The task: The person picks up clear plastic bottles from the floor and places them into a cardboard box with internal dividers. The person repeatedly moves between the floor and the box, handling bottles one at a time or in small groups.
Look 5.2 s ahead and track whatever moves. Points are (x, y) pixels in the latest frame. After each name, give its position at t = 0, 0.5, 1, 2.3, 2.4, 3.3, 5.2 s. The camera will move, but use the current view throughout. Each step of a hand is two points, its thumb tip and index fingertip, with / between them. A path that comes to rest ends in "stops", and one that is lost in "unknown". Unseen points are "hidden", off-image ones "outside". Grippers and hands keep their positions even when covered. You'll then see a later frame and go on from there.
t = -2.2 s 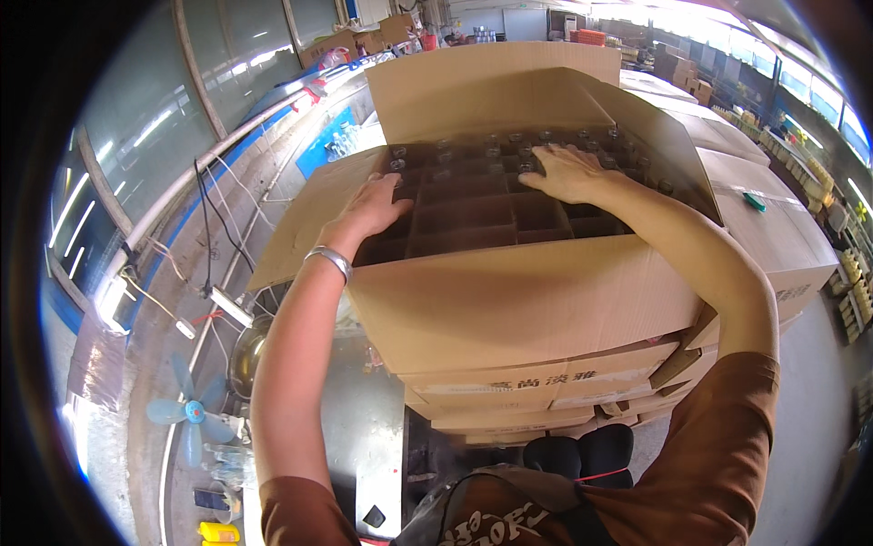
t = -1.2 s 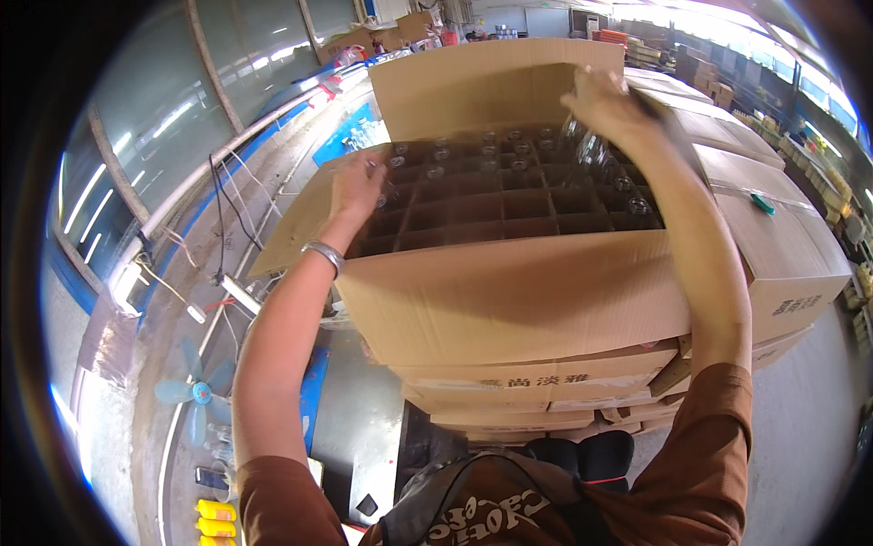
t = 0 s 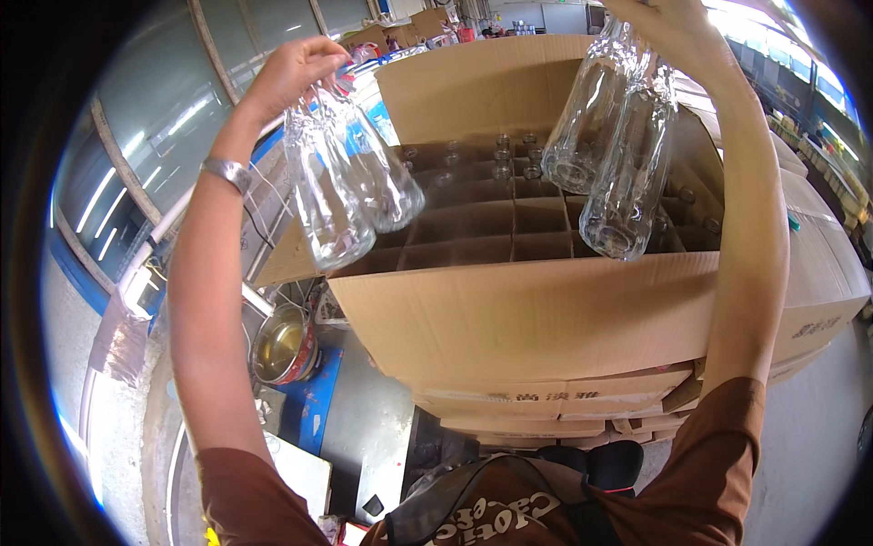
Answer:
bunch of clear bottles: (614, 157) (619, 164) (605, 170) hidden hidden (253, 470) hidden
bunch of clear bottles: (348, 177) (374, 251) (390, 250) (190, 443) (198, 466) (248, 499) hidden
left hand: (346, 60)/(348, 62) (431, 174)/(433, 179) (446, 178)/(436, 178) (127, 363)/(124, 365) (146, 406)/(142, 409) (231, 479)/(228, 479) (219, 509)/(211, 506)
right hand: outside (596, 39)/(600, 31) (574, 44)/(585, 36) unknown

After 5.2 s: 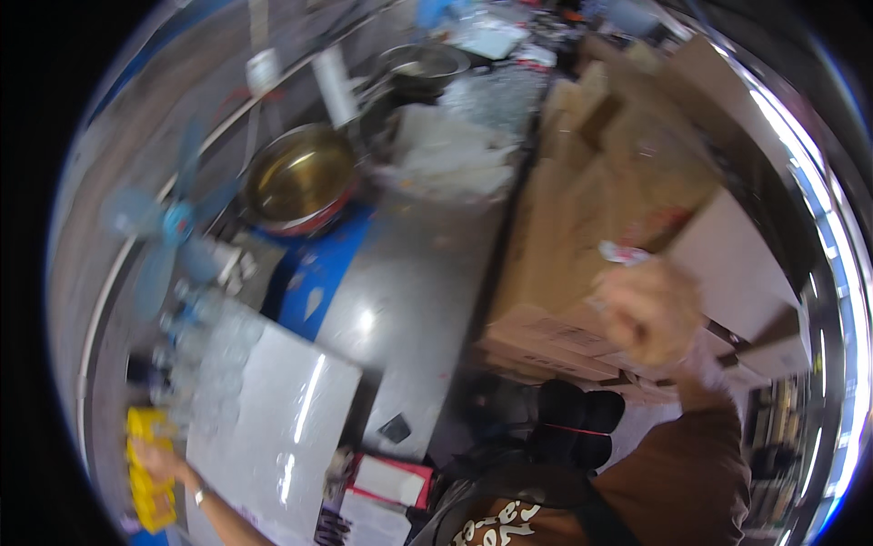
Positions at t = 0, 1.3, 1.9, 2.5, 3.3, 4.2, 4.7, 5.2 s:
bunch of clear bottles: hidden (685, 128) (721, 113) (712, 134) (687, 129) (693, 134) (760, 140) outside
bunch of clear bottles: hidden hidden (726, 169) (727, 176) (753, 219) (723, 212) (798, 189) (678, 291)
left hand: (141, 448)/(128, 443) (687, 140)/(684, 119) (750, 91)/(740, 71) (752, 102)/(735, 77) (719, 84)/(693, 58) (720, 84)/(697, 62) (807, 82)/(787, 59) unknown
right hand: (603, 302)/(607, 287) (707, 173)/(714, 168) (708, 166)/(711, 162) (724, 148)/(727, 144) (761, 147)/(756, 150) (739, 170)/(745, 177) (815, 142)/(812, 134) unknown

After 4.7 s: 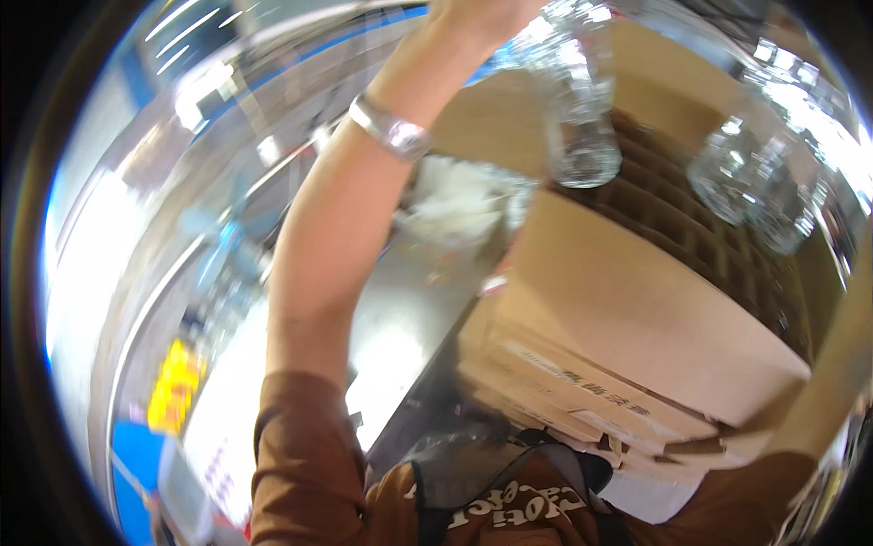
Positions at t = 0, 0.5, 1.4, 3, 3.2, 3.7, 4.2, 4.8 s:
bunch of clear bottles: (573, 96) (166, 387) (186, 432) hidden hidden hidden hidden hidden
bunch of clear bottles: (764, 161) (392, 307) (202, 392) hidden hidden hidden hidden hidden
left hand: outside (110, 338)/(97, 337) (168, 408)/(161, 405) (179, 421)/(175, 420) (221, 409)/(217, 403) (490, 224)/(501, 175) (701, 169)/(689, 143) (675, 162)/(671, 155)

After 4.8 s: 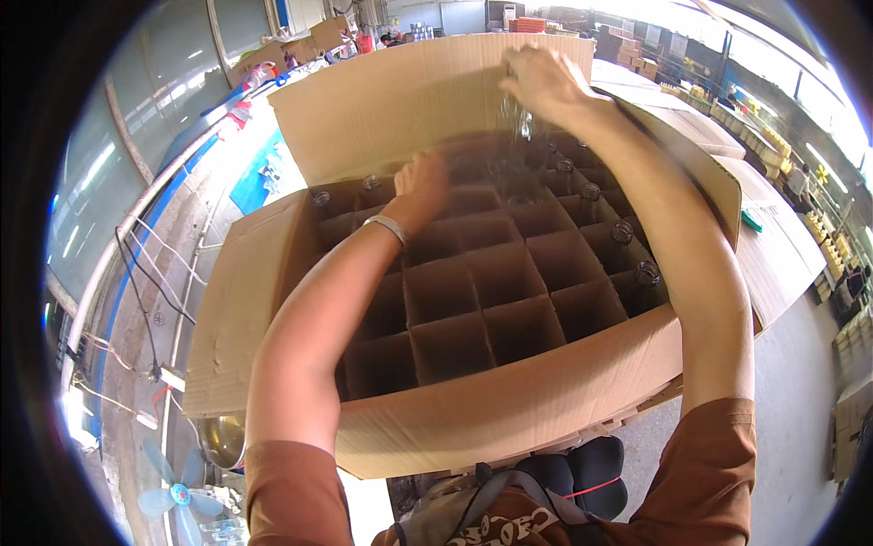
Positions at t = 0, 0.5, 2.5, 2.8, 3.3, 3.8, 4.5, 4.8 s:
bunch of clear bottles: (521, 153) (503, 196) outside outside outside outside outside outside
bunch of clear bottles: hidden (328, 125) outside outside outside outside stops
left hand: (438, 174)/(431, 168) (285, 42)/(273, 27) outside unknown
right hand: (504, 81)/(513, 69) (466, 101)/(462, 103) unknown

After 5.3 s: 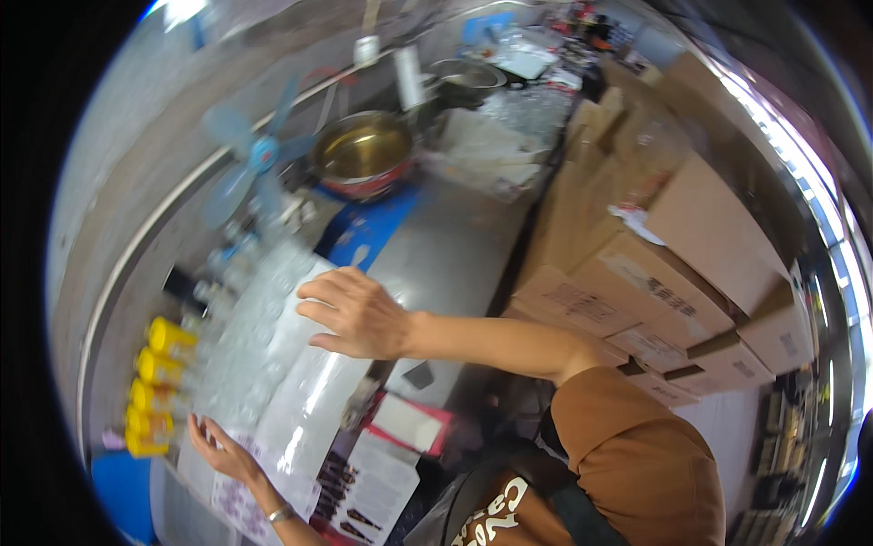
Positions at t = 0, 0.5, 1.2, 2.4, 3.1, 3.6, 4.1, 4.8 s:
bunch of clear bottles: hidden hidden hidden (754, 206) (717, 140) (715, 146) stops
bunch of clear bottles: hidden hidden hidden (751, 226) (763, 203) (762, 216) (743, 227) (742, 243)
left hand: (206, 422)/(191, 413) (654, 148)/(669, 120) (756, 230)/(757, 227) (772, 221)/(772, 216) (743, 121)/(739, 107) (738, 120)/(735, 104) (736, 117)/(732, 101) (732, 109)/(726, 94)
right hand: (319, 342)/(307, 312) (770, 206)/(775, 207) (756, 243)/(766, 236) (764, 234)/(761, 232) (797, 170)/(795, 172) (778, 172)/(778, 180) (750, 184)/(747, 193) (751, 207)/(747, 216)

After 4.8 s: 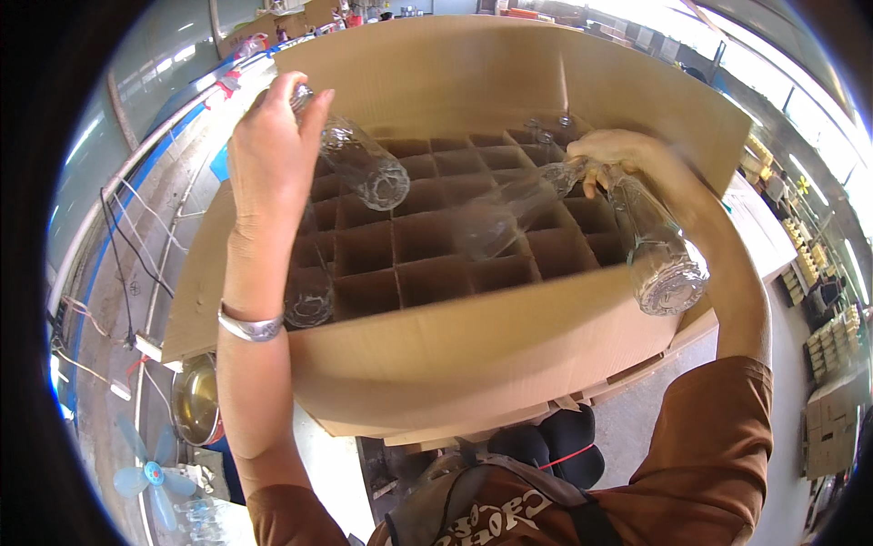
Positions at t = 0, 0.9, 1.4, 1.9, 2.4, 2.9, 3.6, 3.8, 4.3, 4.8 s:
bunch of clear bottles: (338, 205) (339, 200) (233, 538) hidden outside outside outside stops
bunch of clear bottles: (587, 225) (593, 194) (422, 411) (299, 540) outside outside outside outside outside hidden
right hand: (566, 157)/(572, 172) (573, 80)/(572, 85) unknown

